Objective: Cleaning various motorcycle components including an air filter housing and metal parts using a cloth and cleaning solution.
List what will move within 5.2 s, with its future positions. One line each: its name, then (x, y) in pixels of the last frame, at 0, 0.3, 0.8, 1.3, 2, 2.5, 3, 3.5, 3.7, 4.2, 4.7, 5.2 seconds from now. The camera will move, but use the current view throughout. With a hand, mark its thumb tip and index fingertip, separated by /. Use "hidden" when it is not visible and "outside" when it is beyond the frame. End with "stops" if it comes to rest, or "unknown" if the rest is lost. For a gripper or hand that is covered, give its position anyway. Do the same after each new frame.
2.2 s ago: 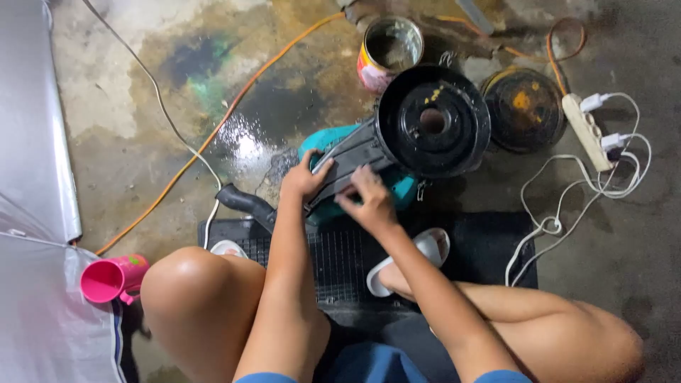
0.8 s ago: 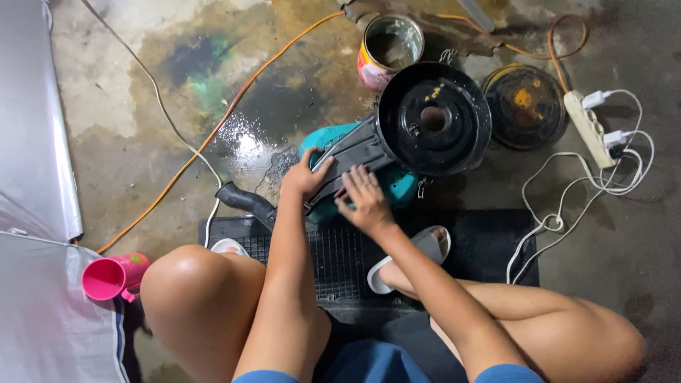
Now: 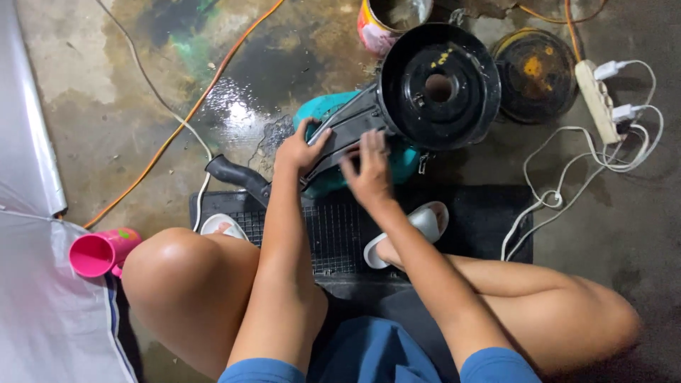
small dark reddish scrubbing cloth: (354, 153) (356, 151) (355, 154) (344, 166) (357, 153) (342, 165) (355, 151) (342, 168) (428, 97) (432, 88) (414, 99) (396, 111)
left hand: (328, 131)/(316, 125) (328, 133)/(316, 127) (328, 131)/(315, 125) (331, 130)/(317, 124) (327, 134)/(314, 128) (328, 132)/(315, 126) (327, 133)/(315, 128) (328, 135)/(314, 128) (337, 144)/(317, 129) (335, 153)/(310, 132) (333, 150)/(309, 132) (335, 147)/(311, 129)
right hand: (341, 159)/(361, 136) (344, 157)/(363, 134) (344, 158)/(355, 140) (335, 170)/(344, 149) (349, 156)/(358, 139) (331, 169)/(343, 147) (346, 153)/(357, 137) (340, 170)/(340, 157) (422, 101)/(423, 108) (448, 95)/(440, 90) (428, 96)/(430, 93) (433, 97)/(436, 100)

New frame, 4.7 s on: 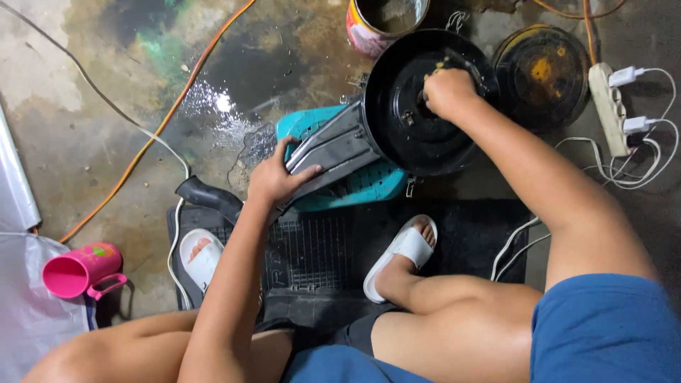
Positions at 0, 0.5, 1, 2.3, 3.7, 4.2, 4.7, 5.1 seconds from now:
small dark reddish scrubbing cloth: (409, 115) (386, 129) (362, 144) (358, 163) (353, 158) hidden hidden hidden
left hand: (318, 168)/(294, 145) (319, 166)/(296, 142) (313, 150)/(299, 137) (312, 152)/(303, 142) stops
right hand: (430, 102)/(434, 98) (437, 103)/(440, 106) (383, 178)/(373, 163) (355, 185)/(353, 165) (347, 172)/(347, 159) (309, 194)/(304, 180) (321, 200)/(305, 176) (325, 196)/(313, 173)

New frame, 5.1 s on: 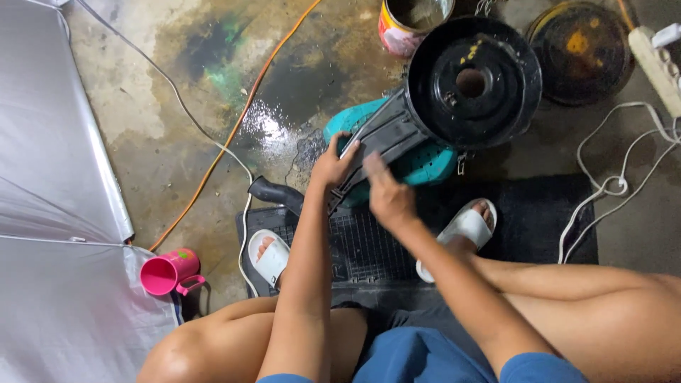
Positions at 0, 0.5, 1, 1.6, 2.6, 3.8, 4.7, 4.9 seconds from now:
right hand: (378, 185)/(364, 165) (388, 172)/(382, 144) (371, 201)/(352, 174) (399, 178)/(390, 146) (373, 199)/(358, 180) (406, 178)/(401, 147) (369, 210)/(347, 182) (403, 183)/(386, 150)

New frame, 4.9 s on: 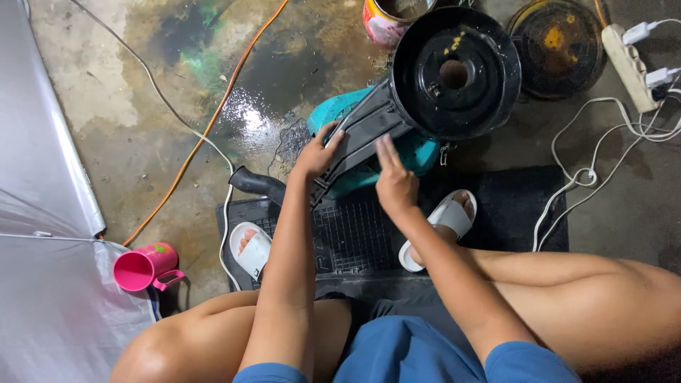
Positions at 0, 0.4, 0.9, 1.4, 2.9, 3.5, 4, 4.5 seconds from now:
right hand: (391, 173)/(376, 140) (397, 169)/(383, 135) (369, 187)/(351, 166) (352, 188)/(338, 175) (346, 196)/(331, 183) (380, 167)/(370, 148) (347, 196)/(329, 177) (365, 180)/(356, 160)

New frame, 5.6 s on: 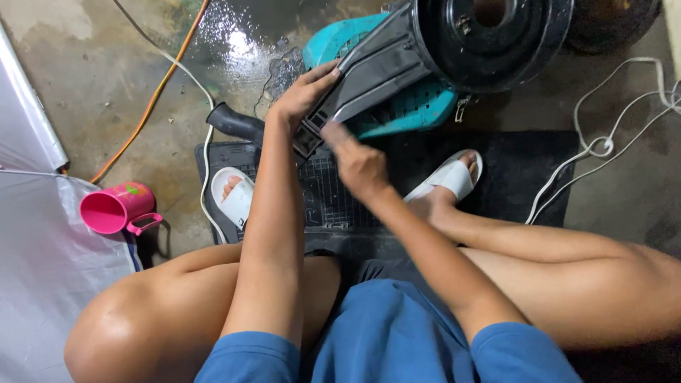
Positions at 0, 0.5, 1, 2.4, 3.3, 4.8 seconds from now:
right hand: (343, 149)/(327, 130) (401, 109)/(399, 81) (354, 142)/(340, 124) (372, 120)/(366, 102) (350, 141)/(333, 122) (385, 109)/(380, 90)

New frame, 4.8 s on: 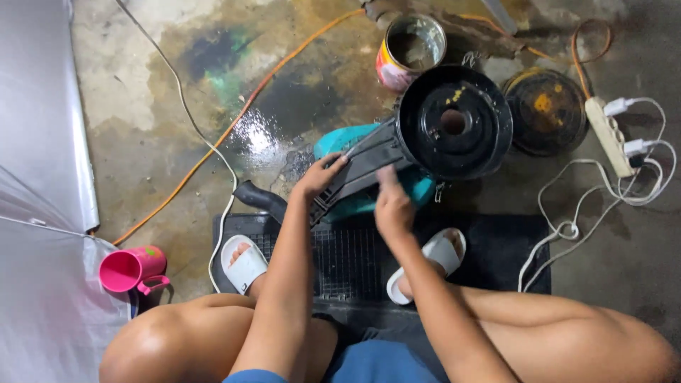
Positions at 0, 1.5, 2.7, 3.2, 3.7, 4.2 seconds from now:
left hand: (351, 157)/(343, 155) (346, 156)/(341, 154) (359, 171)/(351, 168) (358, 176)/(349, 160) (353, 170)/(358, 160) (360, 172)/(357, 158)
right hand: (385, 189)/(381, 174) (388, 185)/(381, 172) (369, 187)/(358, 168) (363, 176)/(363, 157) (353, 182)/(361, 168) (356, 182)/(364, 170)

